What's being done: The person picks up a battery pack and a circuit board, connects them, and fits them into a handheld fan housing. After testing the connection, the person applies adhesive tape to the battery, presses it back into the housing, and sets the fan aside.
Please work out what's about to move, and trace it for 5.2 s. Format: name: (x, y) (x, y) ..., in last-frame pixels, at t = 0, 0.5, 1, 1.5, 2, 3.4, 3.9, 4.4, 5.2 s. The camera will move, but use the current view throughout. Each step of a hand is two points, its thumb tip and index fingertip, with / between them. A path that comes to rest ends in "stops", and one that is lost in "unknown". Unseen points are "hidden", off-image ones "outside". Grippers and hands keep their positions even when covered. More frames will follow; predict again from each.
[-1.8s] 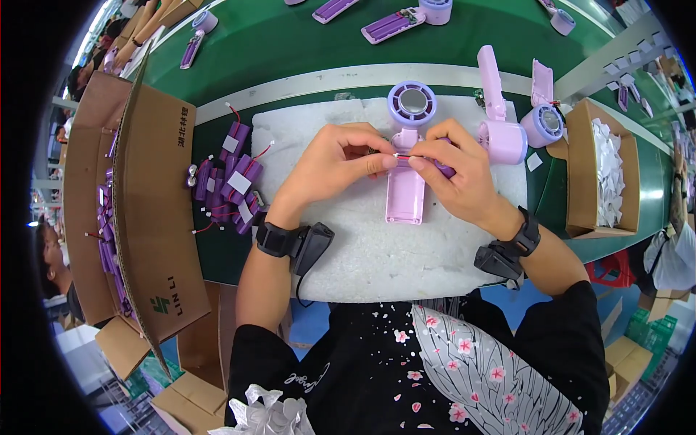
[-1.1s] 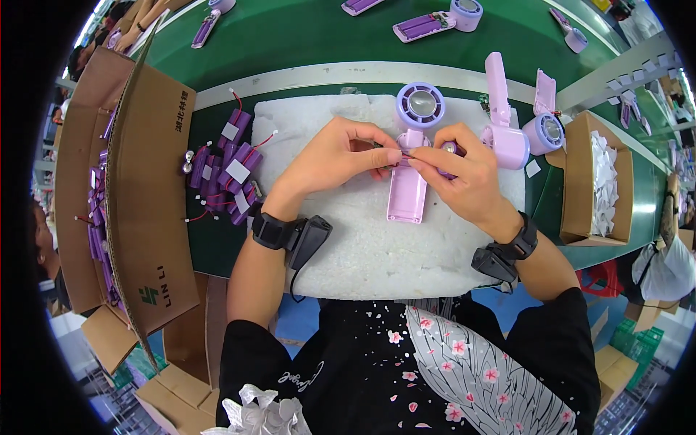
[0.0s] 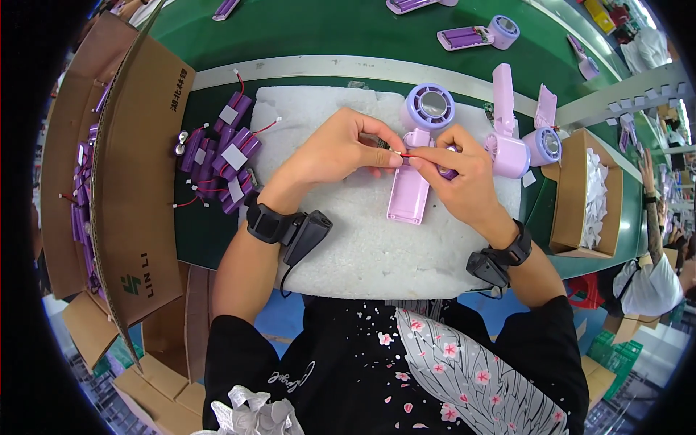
purple battery pack: (448, 166) (452, 166) (451, 166) (450, 168) (452, 164) (460, 157) (465, 164) (462, 165) (460, 162)
small green circuit board: (383, 144) (393, 149) (401, 143) (411, 138) (425, 144) (429, 145) (429, 149) stops
left hand: (399, 160)/(401, 156) (397, 166)/(406, 154) (399, 167)/(405, 138) (402, 161)/(412, 135) (405, 155)/(425, 130) (418, 168)/(428, 137) (412, 167)/(426, 139) (409, 166)/(419, 142) (411, 152)/(434, 144)
right hand: (415, 164)/(413, 151) (420, 166)/(418, 153) (419, 165)/(418, 154) (420, 163)/(420, 153) (423, 156)/(435, 131) (432, 149)/(442, 140) (435, 154)/(446, 148) (431, 153)/(440, 141) (429, 162)/(439, 141)

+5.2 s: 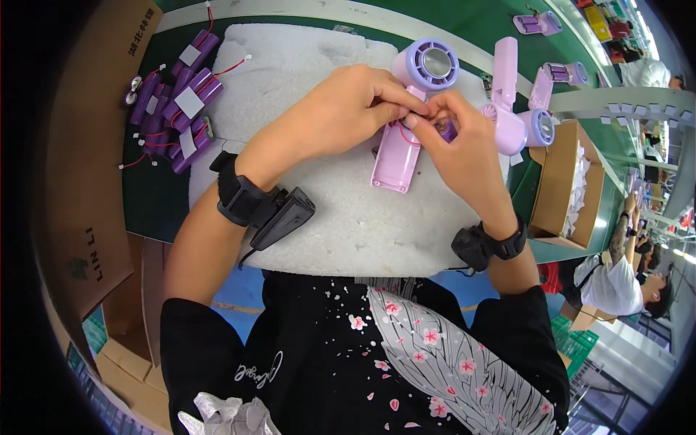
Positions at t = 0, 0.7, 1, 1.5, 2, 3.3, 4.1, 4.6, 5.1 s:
pink and lavender fan housing: (409, 112) (386, 87) (389, 86) (391, 88) (386, 84) (380, 87) stops
purple battery pack: (445, 129) (430, 126) (428, 127) (429, 126) (423, 123) (411, 152) (427, 155) (405, 162) (376, 151)
small green circuit board: (411, 114) (388, 90) (392, 91) (394, 91) (387, 89) (374, 95) (373, 103) (382, 105) (381, 106)
left hand: (392, 112)/(419, 107) (361, 101)/(394, 86) (366, 103)/(396, 88) (371, 102)/(400, 88) (370, 100)/(395, 84) (354, 102)/(382, 85) (367, 109)/(388, 90) stops
right hand: (411, 126)/(425, 105) (438, 135)/(439, 112) (440, 135)/(443, 129) (439, 136)/(444, 130) (434, 137)/(437, 134) (407, 156)/(402, 104) (437, 207)/(400, 103) (412, 199)/(399, 121) (376, 184)/(384, 118)

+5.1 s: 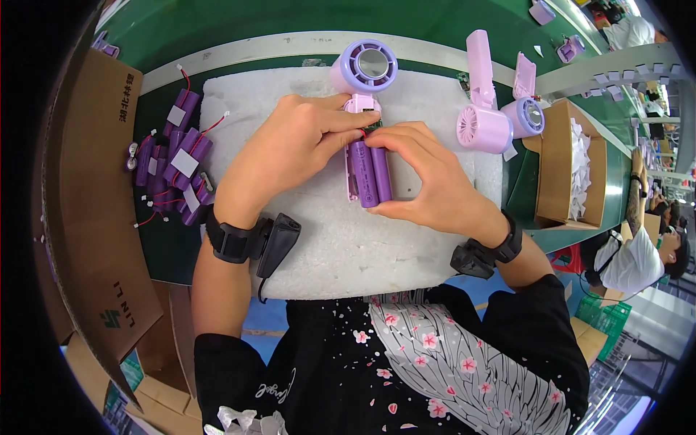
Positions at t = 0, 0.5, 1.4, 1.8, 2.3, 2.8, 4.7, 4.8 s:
pink and lavender fan housing: (363, 114) (364, 114) (368, 109) (368, 111) (370, 117) outside hidden hidden
purple battery pack: (371, 173) (370, 169) (368, 157) (365, 160) (369, 163) outside hidden hidden
small green circuit board: (371, 126) (371, 125) (367, 118) (364, 120) (371, 123) outside hidden hidden
pink and lavender fan housing: (483, 102) (483, 102) (483, 102) (483, 102) (483, 102) (483, 102) (400, 120) (399, 122)
purple battery pack: (187, 160) (187, 160) (187, 160) (187, 160) (187, 160) (187, 160) (418, 147) (416, 148)
small green circuit board: (463, 80) (463, 80) (463, 80) (463, 80) (463, 80) hidden (359, 136) (360, 138)
left hand: (351, 133)/(372, 112) (349, 133)/(374, 113) (364, 156)/(378, 110) (362, 158)/(374, 111) (363, 159)/(379, 113) (302, 92)/(300, 69) (370, 153)/(364, 131) (374, 155)/(367, 135)
right hand: (376, 204)/(370, 142) (378, 204)/(368, 155) (367, 195)/(379, 146) (365, 177)/(365, 129) (375, 187)/(369, 142) (460, 56)/(486, 28) (393, 142)/(403, 131) (392, 143)/(402, 132)

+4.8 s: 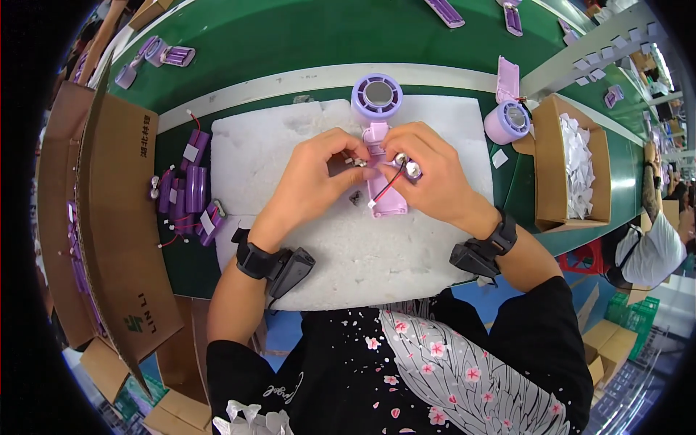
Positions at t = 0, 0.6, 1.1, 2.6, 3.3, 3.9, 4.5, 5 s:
pink and lavender fan housing: (380, 145) (379, 159) stops
small green circuit board: (356, 162) (360, 168) (357, 162) (361, 157) (356, 161) (360, 159) (375, 159) (381, 154)
left hand: (370, 177)/(363, 159) (360, 178)/(369, 166) (360, 177)/(371, 166) (365, 161)/(363, 175) (362, 179)/(366, 153) (355, 179)/(373, 148) (358, 173)/(373, 147) (359, 170)/(370, 149)
right hand: (386, 164)/(393, 153) (385, 175)/(386, 165) (385, 172)/(382, 155) (385, 169)/(380, 161) (387, 179)/(388, 173) (383, 182)/(389, 176) (381, 171)/(387, 147) (384, 168)/(384, 139)

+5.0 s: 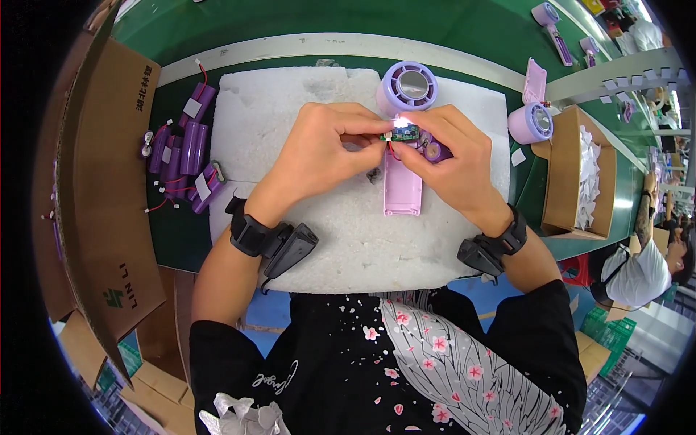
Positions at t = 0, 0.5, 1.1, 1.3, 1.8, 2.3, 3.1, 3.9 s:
pink and lavender fan housing: (405, 137) (405, 137) (403, 138) (403, 139) (401, 140) (402, 140) (403, 138) (376, 114)
purple battery pack: (434, 148) (437, 143) (442, 148) (442, 149) (446, 154) (446, 160) (446, 148) (429, 142)
small green circuit board: (401, 133) (403, 132) (403, 132) (404, 133) (405, 139) (405, 141) (410, 143) (377, 119)
left hand: (374, 146)/(388, 126) (383, 144)/(396, 121) (390, 151)/(402, 120) (391, 151)/(405, 118) (384, 159)/(404, 128) (390, 155)/(404, 127) (392, 143)/(412, 128) (358, 133)/(385, 109)
right hand: (400, 148)/(406, 117) (403, 140)/(410, 117) (408, 137)/(419, 128) (409, 138)/(421, 129) (415, 147)/(420, 135) (414, 149)/(419, 135) (416, 138)/(430, 129) (443, 145)/(442, 131)

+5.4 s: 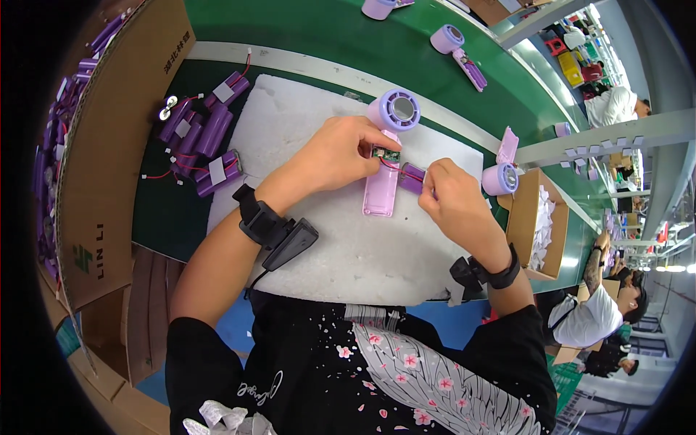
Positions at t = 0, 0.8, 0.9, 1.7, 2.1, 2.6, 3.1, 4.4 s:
purple battery pack: (414, 179) (420, 197) (421, 207) (407, 210) (390, 199) (380, 193) (381, 188) (382, 185)
left hand: (370, 164)/(397, 149) (371, 159)/(395, 142) (370, 160)/(394, 144) (375, 162)/(392, 142) (373, 159)/(390, 142) (373, 155)/(394, 143) (375, 153)/(392, 142) (369, 151)/(386, 139)
right hand: (429, 186)/(433, 183) (408, 204)/(407, 160) (415, 206)/(408, 159) (412, 245)/(400, 174) (390, 228)/(393, 168) (382, 222)/(384, 174) (382, 218)/(388, 184) (381, 213)/(412, 202)

